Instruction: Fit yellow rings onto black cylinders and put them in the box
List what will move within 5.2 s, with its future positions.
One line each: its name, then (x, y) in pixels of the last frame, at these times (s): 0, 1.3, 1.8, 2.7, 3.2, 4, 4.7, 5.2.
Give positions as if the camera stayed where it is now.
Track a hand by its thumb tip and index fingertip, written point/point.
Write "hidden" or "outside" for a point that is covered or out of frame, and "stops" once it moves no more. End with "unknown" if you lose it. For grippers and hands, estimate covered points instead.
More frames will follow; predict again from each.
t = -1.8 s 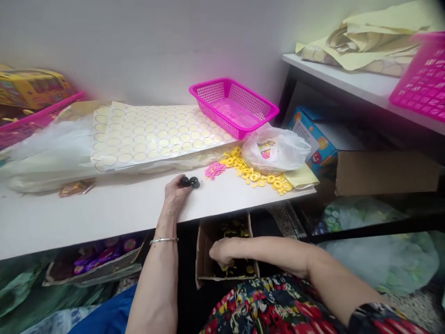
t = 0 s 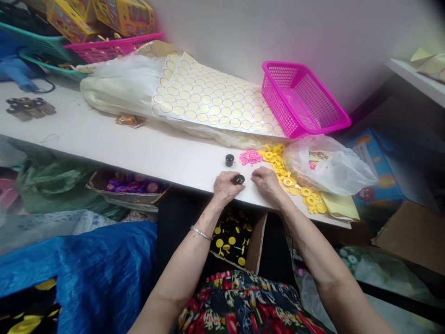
black plastic cylinder: (238, 179) (239, 179) (240, 180) (244, 181) (248, 183) (246, 182) (244, 185) (244, 186)
yellow plastic ring: hidden hidden hidden hidden (265, 204) (245, 177) (244, 182) (243, 183)
left hand: (243, 187)/(240, 177) (243, 185)/(241, 177) (242, 187)/(240, 177) (245, 189)/(240, 175) (263, 205)/(261, 203) (236, 181)/(236, 182) (246, 173)/(243, 179) (245, 172)/(243, 180)
right hand: (255, 177)/(252, 179) (254, 177)/(251, 176) (284, 175)/(280, 176) (297, 193)/(292, 193) (268, 202)/(268, 206) (245, 183)/(247, 185) (244, 174)/(245, 177) (243, 175)/(245, 179)

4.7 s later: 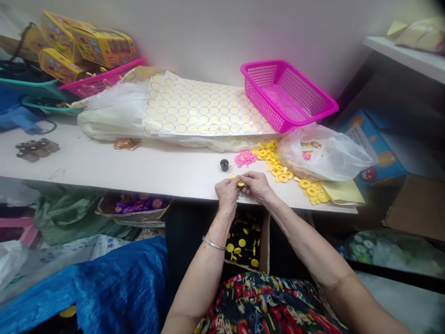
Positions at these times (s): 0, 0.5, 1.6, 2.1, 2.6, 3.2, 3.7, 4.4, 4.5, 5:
black plastic cylinder: (241, 187) (240, 188) (267, 229) (269, 242) hidden hidden hidden hidden hidden hidden
black plastic cylinder: (225, 165) (225, 165) (225, 165) (225, 165) (223, 164) (241, 176) stops
yellow plastic ring: (241, 185) (240, 186) (265, 225) (267, 237) hidden hidden hidden hidden hidden hidden
left hand: (241, 175)/(240, 182) (239, 175)/(239, 182) (271, 236)/(273, 224) (274, 249)/(276, 239) (228, 173)/(221, 163) (245, 182)/(240, 172) (247, 182)/(243, 176) (249, 183)/(245, 176) stops
right hand: (239, 176)/(240, 180) (238, 177)/(241, 181) (268, 235)/(261, 220) (267, 244)/(255, 231) (250, 253)/(245, 253) (255, 169)/(251, 170) (251, 172)/(251, 175) (255, 170)/(252, 173) (251, 170)/(249, 173) (244, 178)/(245, 180)

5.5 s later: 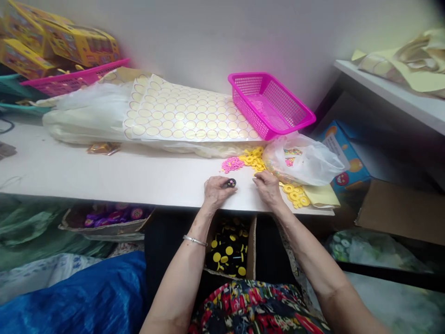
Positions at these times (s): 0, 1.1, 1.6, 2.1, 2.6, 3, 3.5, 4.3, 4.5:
black plastic cylinder: (231, 183) (232, 185) (232, 185) (232, 185) (234, 186) (233, 184) (234, 184) (235, 186) (236, 190)
yellow plastic ring: hidden hidden hidden (255, 206) (234, 183) (234, 183) (234, 183) (236, 184) (237, 188)
left hand: (236, 190)/(232, 184) (223, 190)/(225, 177) (223, 187)/(221, 180) (258, 204)/(257, 205) (224, 185)/(224, 187) (233, 178)/(234, 182) (233, 178)/(235, 181) (237, 179)/(235, 180) (237, 180)/(236, 182)
right hand: (255, 180)/(252, 181) (266, 183)/(266, 183) (272, 179)/(267, 179) (258, 204)/(255, 205) (235, 189)/(236, 189) (232, 185)/(233, 186) (234, 185)/(231, 183) (236, 182)/(236, 183) (236, 181)/(237, 183)

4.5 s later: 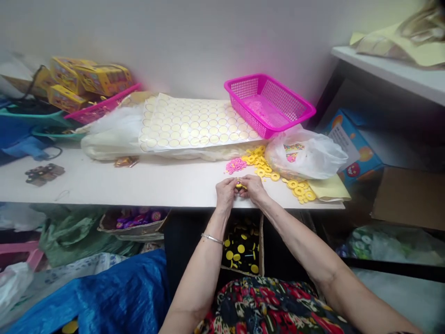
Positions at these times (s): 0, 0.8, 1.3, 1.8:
black plastic cylinder: (239, 188) (264, 268) hidden hidden
yellow plastic ring: (239, 186) (263, 266) (252, 272) (240, 272)
left hand: (238, 178)/(239, 180) (268, 271)/(266, 260) (256, 285)/(258, 278) (244, 278)/(243, 283)
right hand: (239, 179)/(239, 181) (268, 266)/(261, 252) (249, 284)/(243, 268) (236, 289)/(227, 274)

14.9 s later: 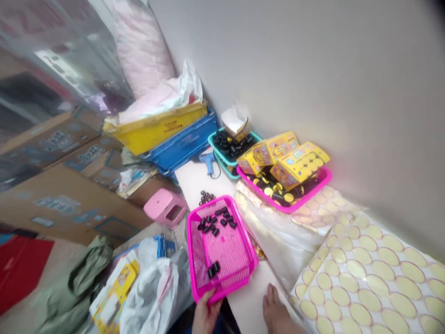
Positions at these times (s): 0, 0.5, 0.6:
right hand: (271, 321)/(264, 294) outside/(268, 297) outside/(268, 297)

